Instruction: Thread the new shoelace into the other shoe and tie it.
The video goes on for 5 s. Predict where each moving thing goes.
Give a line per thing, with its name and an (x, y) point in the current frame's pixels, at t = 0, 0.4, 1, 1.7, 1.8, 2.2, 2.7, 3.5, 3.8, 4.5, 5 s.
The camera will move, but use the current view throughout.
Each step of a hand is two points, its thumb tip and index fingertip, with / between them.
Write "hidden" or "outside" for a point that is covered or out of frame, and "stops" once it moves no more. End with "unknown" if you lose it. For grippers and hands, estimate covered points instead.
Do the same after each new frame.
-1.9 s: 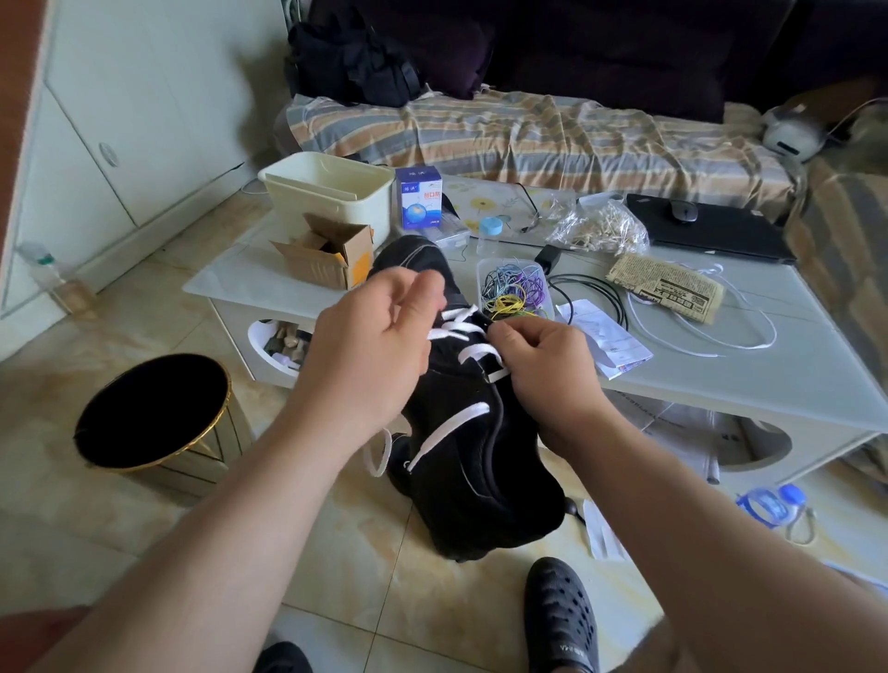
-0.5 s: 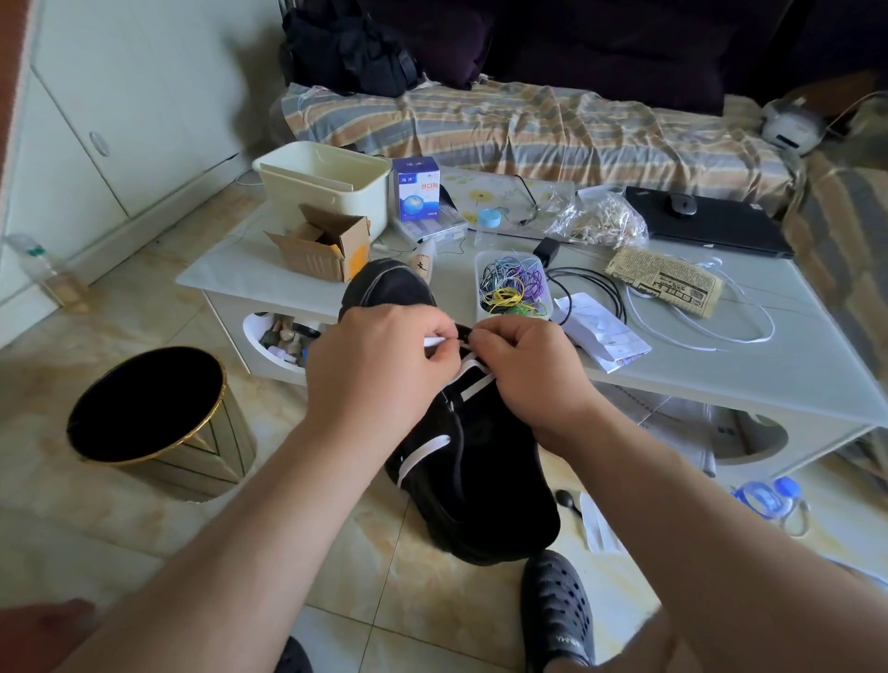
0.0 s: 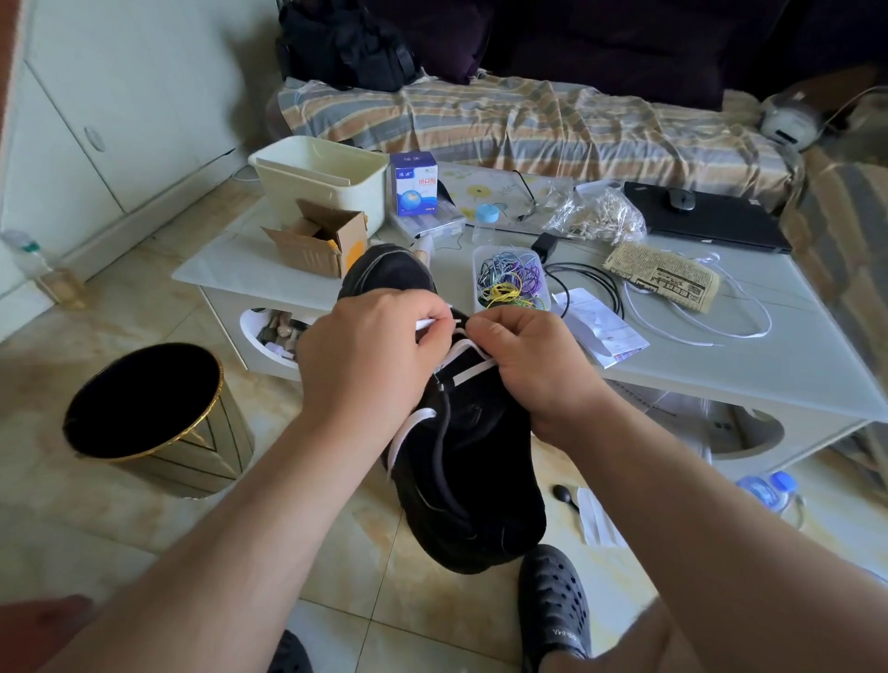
black sneaker: (455, 409) (451, 397) (449, 418) (454, 373) (431, 382) (416, 355) (380, 381) (407, 354) (410, 364) (461, 362) (468, 358)
white shoelace: (455, 354) (457, 365) (453, 370) (454, 339) (439, 349) (417, 334) (391, 349) (414, 333) (421, 338) (448, 322) (446, 313)
left hand: (436, 314)/(437, 322) (450, 319)/(446, 319) (431, 337)/(435, 340) (408, 372)/(400, 359) (386, 371)/(385, 358) (356, 356)/(357, 338) (324, 376)/(331, 354) (340, 352)/(351, 329) (353, 355)/(364, 329) (402, 299)/(416, 303) (420, 300)/(431, 303)
right hand: (471, 325)/(461, 339) (463, 327)/(456, 332) (464, 328)/(449, 339) (527, 301)/(511, 317) (552, 291)/(534, 297) (461, 340)/(464, 340) (617, 239)/(603, 244) (536, 312)/(543, 333) (486, 296)/(497, 294) (455, 287)/(456, 280) (460, 288)/(454, 283)

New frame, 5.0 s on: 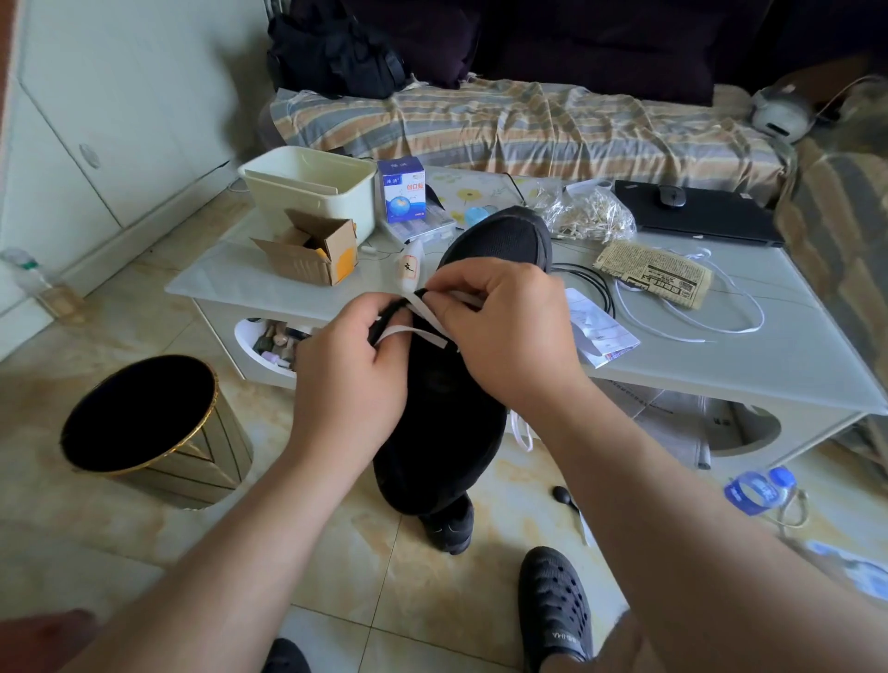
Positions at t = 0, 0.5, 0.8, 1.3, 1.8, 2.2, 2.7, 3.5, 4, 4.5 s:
black sneaker: (447, 364) (432, 368) (434, 366) (435, 373) (454, 392) (425, 363) (444, 363) (472, 375) (455, 386) (466, 395)
white shoelace: (423, 319) (410, 323) (413, 314) (414, 328) (429, 345) (422, 317) (429, 316) (441, 322) (427, 329) (439, 351)
left hand: (396, 307)/(409, 309) (383, 313)/(398, 313) (384, 303)/(396, 310) (405, 329)/(413, 319) (414, 391)/(448, 303) (374, 346)/(358, 295) (389, 329)/(391, 313) (256, 318)/(255, 308) (312, 259)/(338, 291) (338, 308)/(315, 347)
right hand: (437, 294)/(430, 289) (428, 313)/(425, 318) (433, 296)/(436, 311) (431, 316)/(433, 315) (436, 330)/(438, 306) (447, 340)/(474, 321) (488, 303)/(490, 316) (506, 318)/(522, 344) (481, 323)/(484, 330) (487, 332)/(492, 339)

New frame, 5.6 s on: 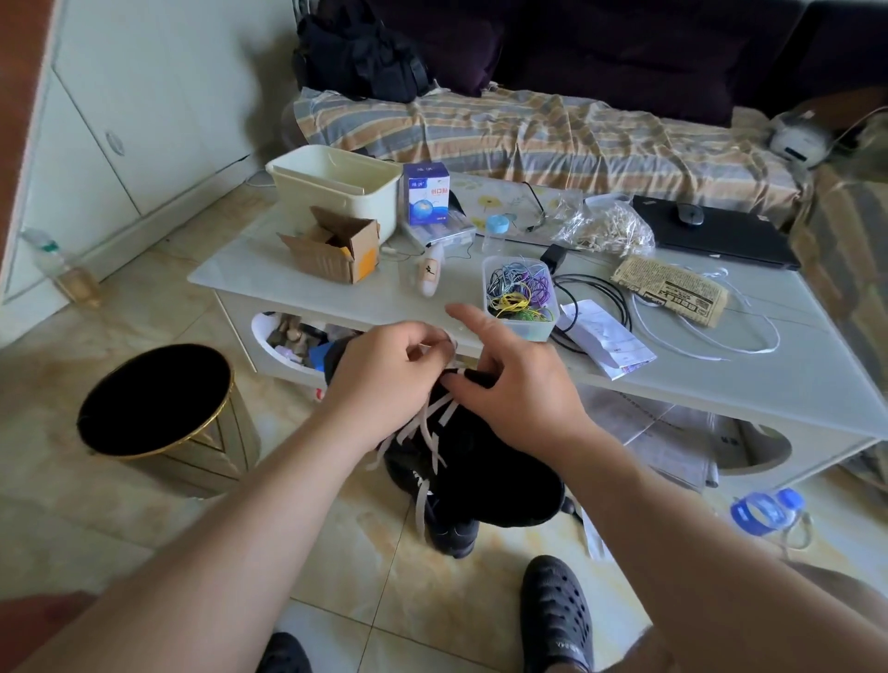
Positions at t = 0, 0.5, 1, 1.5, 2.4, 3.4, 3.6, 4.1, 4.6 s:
black sneaker: (458, 430) (457, 419) (469, 428) (448, 400) (453, 409) (444, 409) (439, 416) (444, 419) (466, 358)
white shoelace: (427, 416) (444, 395) (457, 380) (452, 349) (451, 364) (431, 370) (440, 370) (441, 375) (463, 311)
left hand: (449, 339)/(457, 348) (463, 353)/(468, 341) (450, 332)/(467, 346) (453, 315)/(456, 314) (436, 325)/(435, 328) (444, 333)/(409, 326) (445, 341)/(441, 336) (455, 352)/(433, 339) (430, 355)/(418, 353)
right hand: (451, 377)/(448, 309) (466, 362)/(454, 346) (463, 370)/(460, 346) (483, 344)/(465, 349) (475, 347)/(466, 355) (449, 337)/(446, 349) (456, 332)/(454, 345) (464, 336)/(451, 351) (525, 303)/(514, 333)

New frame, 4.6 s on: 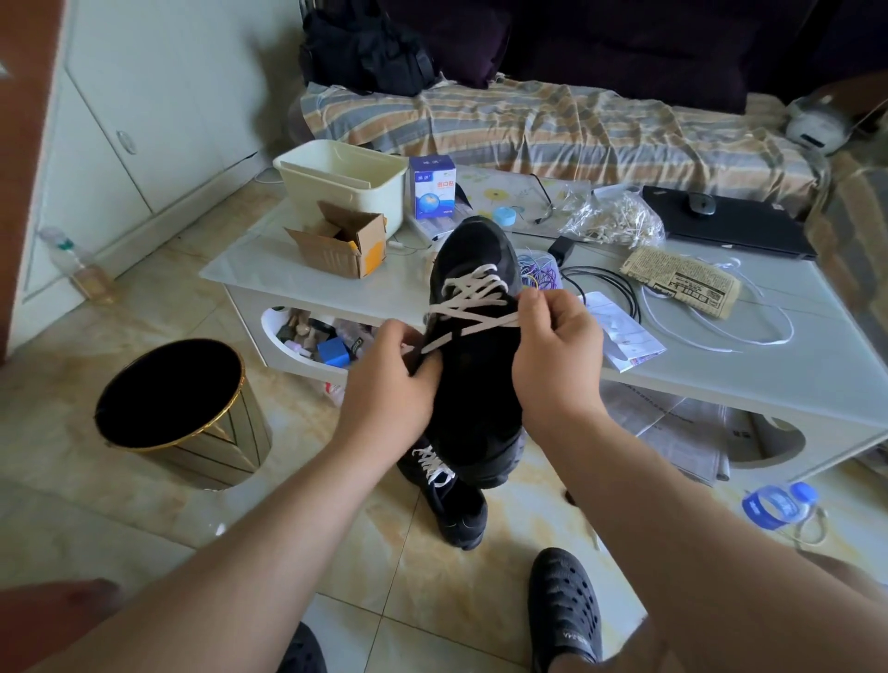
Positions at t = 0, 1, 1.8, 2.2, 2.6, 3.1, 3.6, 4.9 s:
black sneaker: (472, 350) (365, 317) (408, 347) (427, 365) (450, 368) (469, 371) (470, 370) (487, 375)
white shoelace: (469, 303) (372, 281) (419, 304) (443, 321) (455, 324) (461, 311) (455, 309) (466, 306)
left hand: (436, 347)/(424, 345) (304, 317)/(307, 303) (350, 327)/(360, 312) (373, 333)/(379, 319) (401, 333)/(410, 317) (439, 323)/(445, 324) (443, 321)/(447, 304) (452, 336)/(470, 296)
right hand: (531, 294)/(520, 324) (559, 321)/(557, 335) (519, 311)/(523, 333) (553, 317)/(541, 324) (483, 309)/(471, 307) (465, 318)/(460, 318) (465, 313)/(461, 321) (486, 304)/(483, 310)

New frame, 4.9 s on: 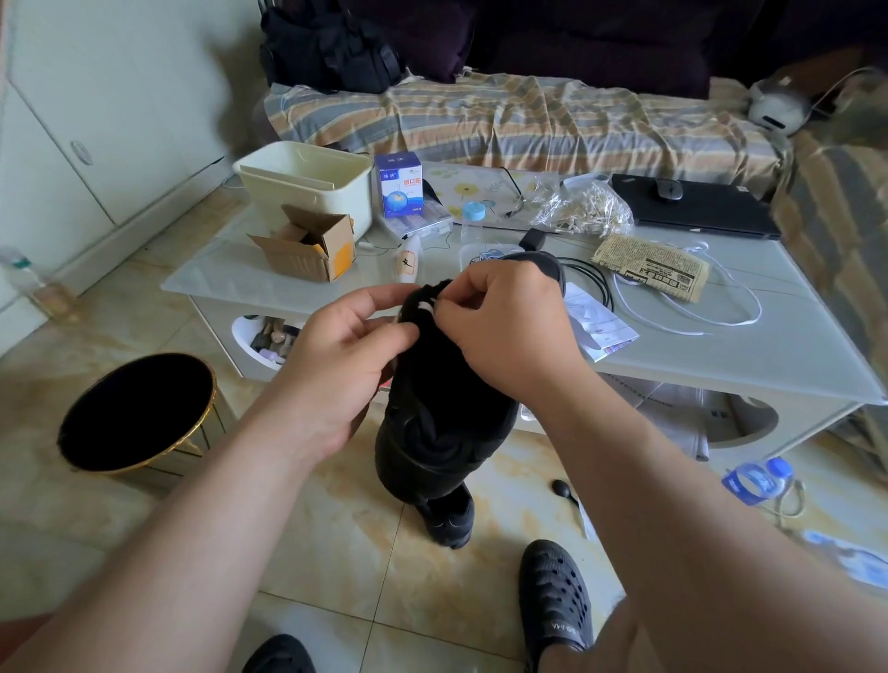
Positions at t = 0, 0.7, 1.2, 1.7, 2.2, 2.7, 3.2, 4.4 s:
black sneaker: (451, 375) (451, 365) (426, 358) (434, 324) (428, 322) (467, 328) (451, 341) (419, 350)
white shoelace: (426, 305) (430, 323) (433, 295) (432, 271) (420, 272) (451, 283) (430, 288) (402, 286)
left hand: (413, 338)/(428, 296) (423, 354)/(439, 290) (384, 329)/(378, 296) (376, 310)/(389, 293) (340, 288)/(363, 297) (203, 262)/(213, 270) (445, 378)/(431, 333) (399, 320)/(410, 304)
right hand: (446, 303)/(443, 309) (441, 315)/(437, 287) (462, 320)/(447, 266) (496, 283)/(493, 282) (488, 282)/(487, 279) (520, 283)/(519, 281) (484, 292)/(483, 286) (478, 340)/(447, 318)

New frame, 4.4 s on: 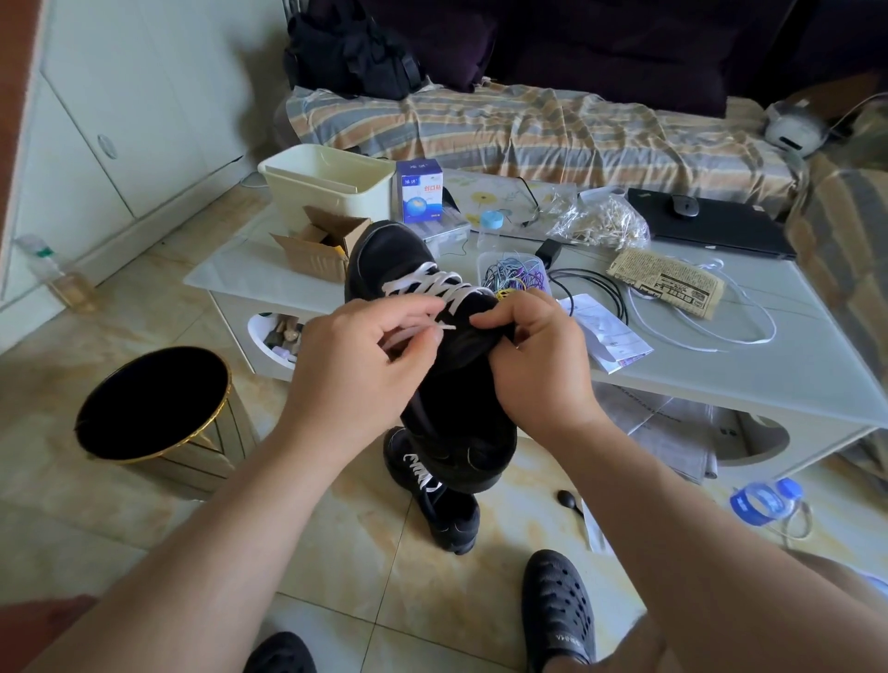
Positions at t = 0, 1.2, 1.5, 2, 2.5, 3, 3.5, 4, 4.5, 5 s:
black sneaker: (444, 354) (435, 350) (444, 351) (441, 365) (445, 386) (447, 386) (440, 380) (456, 383) (467, 397) (472, 402)
white shoelace: (433, 291) (419, 291) (433, 280) (419, 293) (417, 339) (418, 341) (421, 309) (436, 341) (428, 381) (421, 420)
left hand: (428, 324)/(440, 310) (433, 327)/(432, 320) (434, 318)/(430, 314) (425, 328)/(446, 304) (365, 251)/(380, 256) (318, 237)/(347, 197) (442, 336)/(448, 341) (453, 334)/(453, 339) (459, 350)/(473, 349) (473, 353)/(448, 321)
right hand: (501, 347)/(475, 324) (496, 341)/(461, 324) (496, 335)/(459, 318) (488, 345)/(451, 329) (489, 356)/(450, 342) (473, 328)/(478, 327) (474, 351)/(460, 333) (474, 346)/(459, 323) (480, 353)/(469, 338) (491, 347)/(475, 334)

